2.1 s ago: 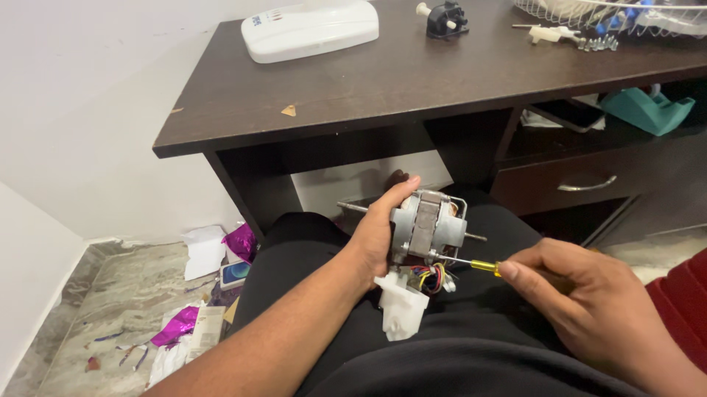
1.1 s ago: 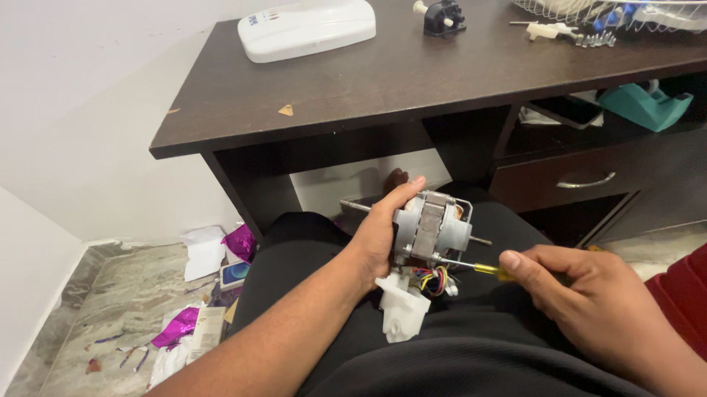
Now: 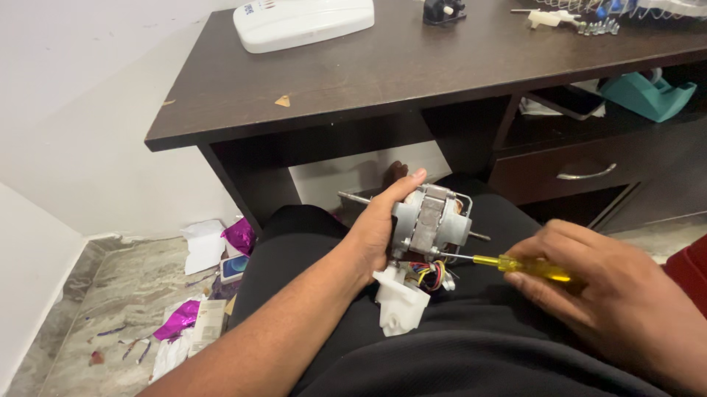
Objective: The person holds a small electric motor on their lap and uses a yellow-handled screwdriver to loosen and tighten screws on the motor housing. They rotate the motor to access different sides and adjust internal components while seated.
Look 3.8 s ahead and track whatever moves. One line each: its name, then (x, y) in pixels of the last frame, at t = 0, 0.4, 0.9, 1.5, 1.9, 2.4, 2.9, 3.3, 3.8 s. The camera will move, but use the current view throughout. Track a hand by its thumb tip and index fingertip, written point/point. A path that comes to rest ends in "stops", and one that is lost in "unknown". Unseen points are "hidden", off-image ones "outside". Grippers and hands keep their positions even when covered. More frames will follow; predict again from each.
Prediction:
small grey electric motor with white bracket: (428, 222) (431, 223) (425, 215) (435, 223) (430, 219) (431, 219) (418, 210) (411, 200) (419, 209)
yellow-handled screwdriver: (504, 262) (495, 271) (489, 266) (488, 269) (495, 267) (483, 267) (490, 244) (467, 246) (467, 246)
left hand: (420, 173)/(444, 201) (422, 173)/(445, 203) (414, 166)/(444, 195) (428, 171)/(448, 204) (421, 168)/(444, 198) (423, 168)/(444, 198) (405, 161)/(434, 188) (396, 153)/(434, 180) (404, 156)/(433, 182)
right hand: (513, 283)/(518, 261) (518, 277)/(516, 284) (517, 268)/(513, 281) (503, 283)/(500, 264) (500, 278)/(505, 273) (509, 276)/(497, 278) (494, 261)/(483, 237) (487, 246)/(478, 260) (494, 268)/(482, 239)

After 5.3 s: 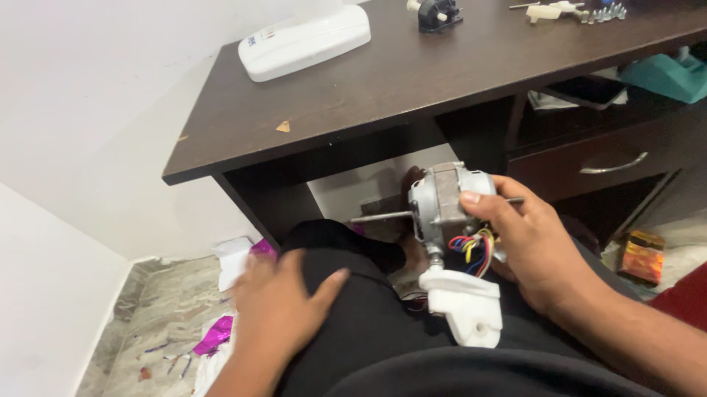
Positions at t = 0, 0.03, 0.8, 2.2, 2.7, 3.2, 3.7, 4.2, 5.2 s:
small grey electric motor with white bracket: (447, 202) (449, 201) (436, 226) (421, 260) (409, 256) (410, 256) (403, 273) (388, 279) (401, 272)
yellow-handled screwdriver: hidden hidden (494, 224) (437, 69) (448, 70) stops
long metal screw: hidden hidden hidden hidden hidden hidden hidden (444, 220) (432, 240)
left hand: (340, 276)/(291, 252) (332, 275)/(283, 260) (446, 291)/(391, 187) (424, 254)/(417, 242) (414, 260)/(425, 227) (401, 241)/(424, 218) (400, 232)/(421, 245) (386, 233)/(399, 247) (386, 231)/(405, 240)
right hand: (471, 200)/(462, 189) (471, 198)/(461, 188) (453, 221)/(458, 200) (426, 80)/(429, 64) (426, 77)/(432, 71) (425, 76)/(427, 74) (446, 117)/(438, 120) (445, 218)/(441, 204) (437, 244)/(429, 234)

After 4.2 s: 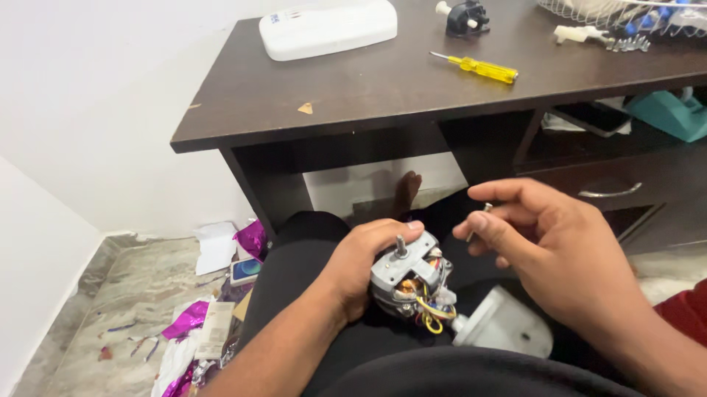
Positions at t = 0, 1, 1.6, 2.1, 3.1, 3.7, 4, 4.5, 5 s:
long metal screw: (479, 219) (464, 239) (467, 254) (462, 265) (461, 265) (462, 263) (462, 262) (460, 262) hidden
left hand: (413, 225)/(423, 242) (409, 222)/(428, 235) (413, 227)/(435, 237) stops
right hand: (483, 217)/(477, 201) (471, 245)/(461, 232) (480, 255)/(467, 237) (466, 254)/(462, 248) (469, 268)/(472, 265) (473, 262)/(465, 256) (471, 266)/(462, 260) (462, 260)/(469, 267) (457, 261)/(474, 267)

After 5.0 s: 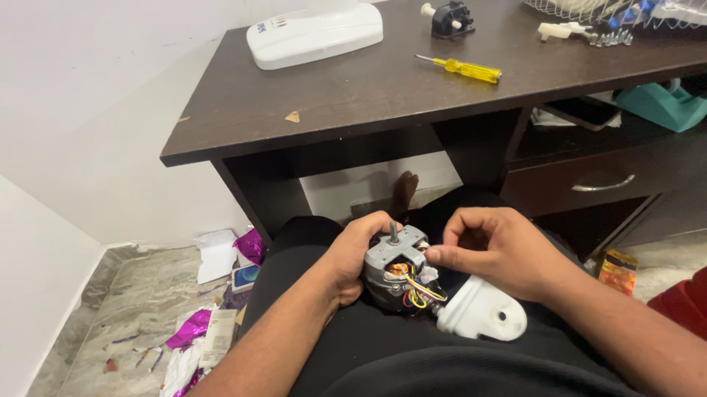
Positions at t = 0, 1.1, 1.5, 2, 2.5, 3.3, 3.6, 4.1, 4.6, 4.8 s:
right hand: (430, 253)/(447, 258) (462, 249)/(449, 250) (446, 256)/(441, 254) (463, 247)/(450, 254) (438, 254)/(444, 252) (440, 258)/(443, 259) (437, 258)/(441, 260) (439, 256)/(450, 259) (451, 253)/(445, 257) (437, 257)/(448, 256)

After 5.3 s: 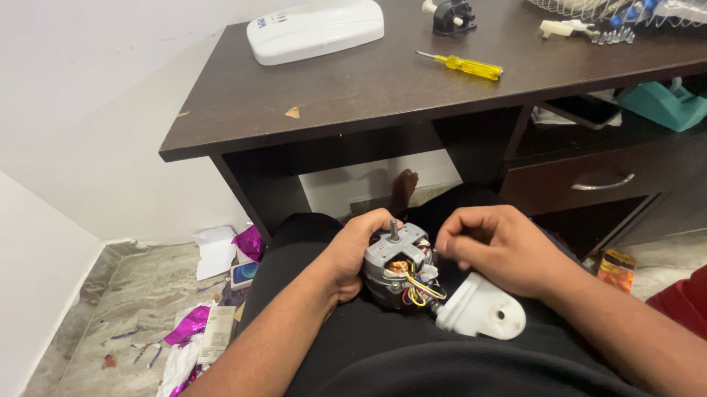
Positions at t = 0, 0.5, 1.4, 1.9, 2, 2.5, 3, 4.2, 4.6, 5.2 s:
yellow-handled screwdriver: (462, 64) (462, 64) (462, 64) (462, 64) (462, 64) (462, 64) (462, 64) (451, 205) (447, 203) (444, 203)
right hand: (437, 246)/(446, 256) (438, 247)/(456, 260) (439, 251)/(451, 252) (438, 253)/(439, 251) (440, 254)/(436, 252) (439, 236)/(450, 248) (511, 43)/(510, 38) (459, 185)/(456, 156) (459, 185)/(447, 149) (457, 181)/(441, 142)

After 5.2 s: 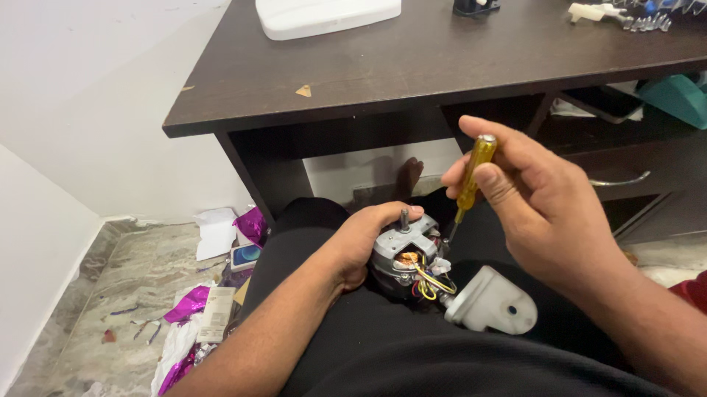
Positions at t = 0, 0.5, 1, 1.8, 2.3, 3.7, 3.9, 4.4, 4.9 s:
right hand: (482, 168)/(466, 125) (451, 194)/(453, 146) (437, 179)/(441, 141) (470, 162)/(462, 131) (463, 169)/(461, 130) (464, 165)/(439, 140) (442, 180)/(439, 153) (453, 186)/(450, 158) (450, 186)/(448, 150)

